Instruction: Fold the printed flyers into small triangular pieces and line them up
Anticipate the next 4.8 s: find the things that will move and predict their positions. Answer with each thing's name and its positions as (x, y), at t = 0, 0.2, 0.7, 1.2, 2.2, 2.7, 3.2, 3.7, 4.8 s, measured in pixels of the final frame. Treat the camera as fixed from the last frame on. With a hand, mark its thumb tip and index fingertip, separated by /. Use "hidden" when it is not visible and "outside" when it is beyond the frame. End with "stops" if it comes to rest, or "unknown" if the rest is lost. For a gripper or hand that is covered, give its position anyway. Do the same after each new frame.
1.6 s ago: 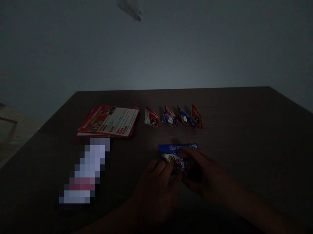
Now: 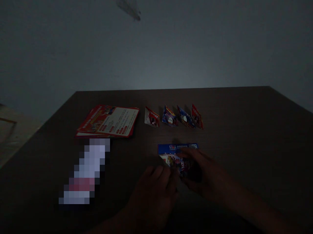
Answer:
left hand: (176, 192)/(179, 175) (177, 192)/(182, 176) (177, 194)/(179, 176) (176, 192)/(166, 160) (174, 203)/(182, 180) (177, 203)/(184, 179) (175, 198)/(182, 180) (174, 191)/(176, 170) (176, 182)/(171, 167)
right hand: (187, 175)/(180, 151) (187, 175)/(179, 151) (189, 178)/(180, 151) (186, 176)/(180, 153) (191, 176)/(180, 152) (193, 171)/(182, 148) (192, 171)/(182, 151) (190, 170)/(181, 149) (192, 164)/(185, 149)

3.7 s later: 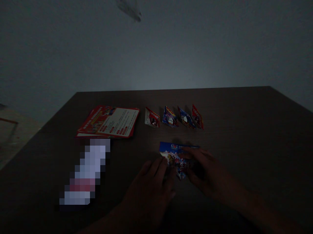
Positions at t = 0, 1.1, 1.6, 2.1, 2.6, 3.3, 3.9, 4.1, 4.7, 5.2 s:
left hand: (175, 192)/(177, 171) (176, 183)/(171, 168) (172, 175)/(175, 161) (160, 168)/(173, 157) (170, 172)/(174, 157) (172, 174)/(174, 157) (173, 175)/(174, 157) (173, 174)/(173, 157) (179, 188)/(175, 157) (182, 190)/(176, 158)
right hand: (191, 171)/(182, 150) (193, 165)/(186, 150) (194, 161)/(188, 147) (196, 159)/(190, 148) (195, 159)/(188, 153) (196, 160)/(188, 154) (196, 161)/(188, 153) (195, 160)/(188, 153) (194, 160)/(187, 153) (193, 163)/(186, 156)

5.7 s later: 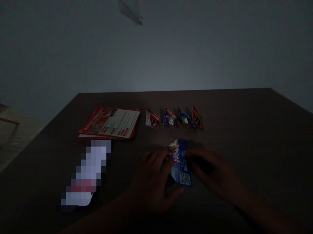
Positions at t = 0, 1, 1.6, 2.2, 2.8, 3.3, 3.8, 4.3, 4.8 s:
blue and red folded flyer: (178, 163) (178, 163) (178, 163) (178, 162) (178, 165) (179, 169) stops
left hand: (181, 187)/(177, 160) (178, 187)/(179, 160) (178, 186)/(179, 160) (179, 185)/(178, 161) (184, 202)/(182, 163) (170, 187)/(184, 167) (172, 177)/(176, 172) (176, 174)/(174, 177) (178, 172)/(175, 173)
right hand: (195, 164)/(187, 156) (196, 176)/(183, 162) (198, 189)/(181, 169) (192, 182)/(181, 177) (186, 181)/(182, 180) (190, 171)/(183, 167) (191, 177)/(186, 178) (189, 175)/(182, 174) (186, 174)/(182, 175)

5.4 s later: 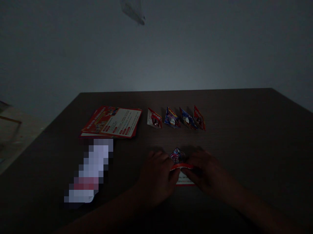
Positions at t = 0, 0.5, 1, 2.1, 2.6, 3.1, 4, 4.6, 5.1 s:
left hand: (178, 169)/(175, 170) (178, 170)/(175, 170) (178, 174)/(176, 176) (176, 174)/(172, 175) (176, 168)/(172, 170) (177, 170)/(173, 169) (178, 170)/(169, 168) (169, 171)/(162, 169) (159, 168)/(155, 172)
right hand: (185, 170)/(186, 172) (185, 170)/(185, 171) (186, 173)/(187, 177) (188, 172)/(192, 176) (186, 169)/(192, 174) (185, 169)/(190, 174) (186, 169)/(192, 172) (191, 168)/(197, 172) (196, 168)/(201, 171)

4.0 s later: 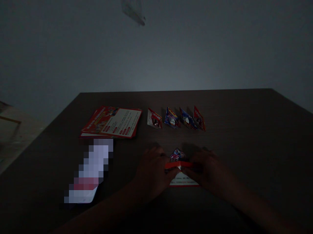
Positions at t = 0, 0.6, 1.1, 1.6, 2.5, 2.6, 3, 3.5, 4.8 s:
blue and red folded flyer: (180, 169) (181, 169) (181, 169) (180, 170) (181, 169) (181, 169) (183, 166) (183, 166) (181, 160)
left hand: (178, 170)/(170, 168) (170, 172)/(162, 169) (159, 168)/(155, 172) (156, 170)/(152, 170) (180, 182)/(182, 173) (180, 182)/(182, 172) (180, 180)/(182, 170) (182, 184)/(181, 172) (178, 165)/(178, 163)
right hand: (186, 169)/(192, 172) (191, 168)/(197, 172) (196, 168)/(201, 171) (205, 169)/(204, 170) (199, 162)/(198, 167) (200, 162)/(199, 168) (201, 157)/(200, 162) (197, 160)/(200, 157) (204, 157)/(198, 156)

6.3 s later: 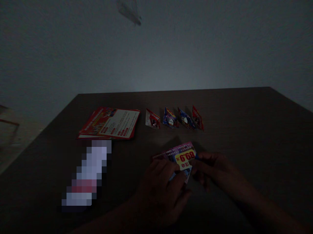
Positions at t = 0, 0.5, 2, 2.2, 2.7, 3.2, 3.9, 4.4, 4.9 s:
blue and red folded flyer: (175, 166) (173, 166) (173, 153) (172, 154) (171, 156) (170, 158) (170, 158) (172, 158) (176, 154)
left hand: (187, 189)/(187, 179) (181, 182)/(186, 176) (175, 166)/(180, 179) (177, 167)/(179, 184) (176, 173)/(175, 182) (178, 183)/(178, 176) (180, 176)/(178, 170) (179, 178)/(181, 171) (182, 176)/(181, 164)
right hand: (190, 161)/(193, 171) (187, 170)/(189, 179) (195, 173)/(188, 169) (194, 176)/(189, 171) (190, 178)/(188, 175) (188, 176)/(195, 175) (186, 173)/(189, 156) (187, 174)/(187, 155) (187, 178)/(189, 157)

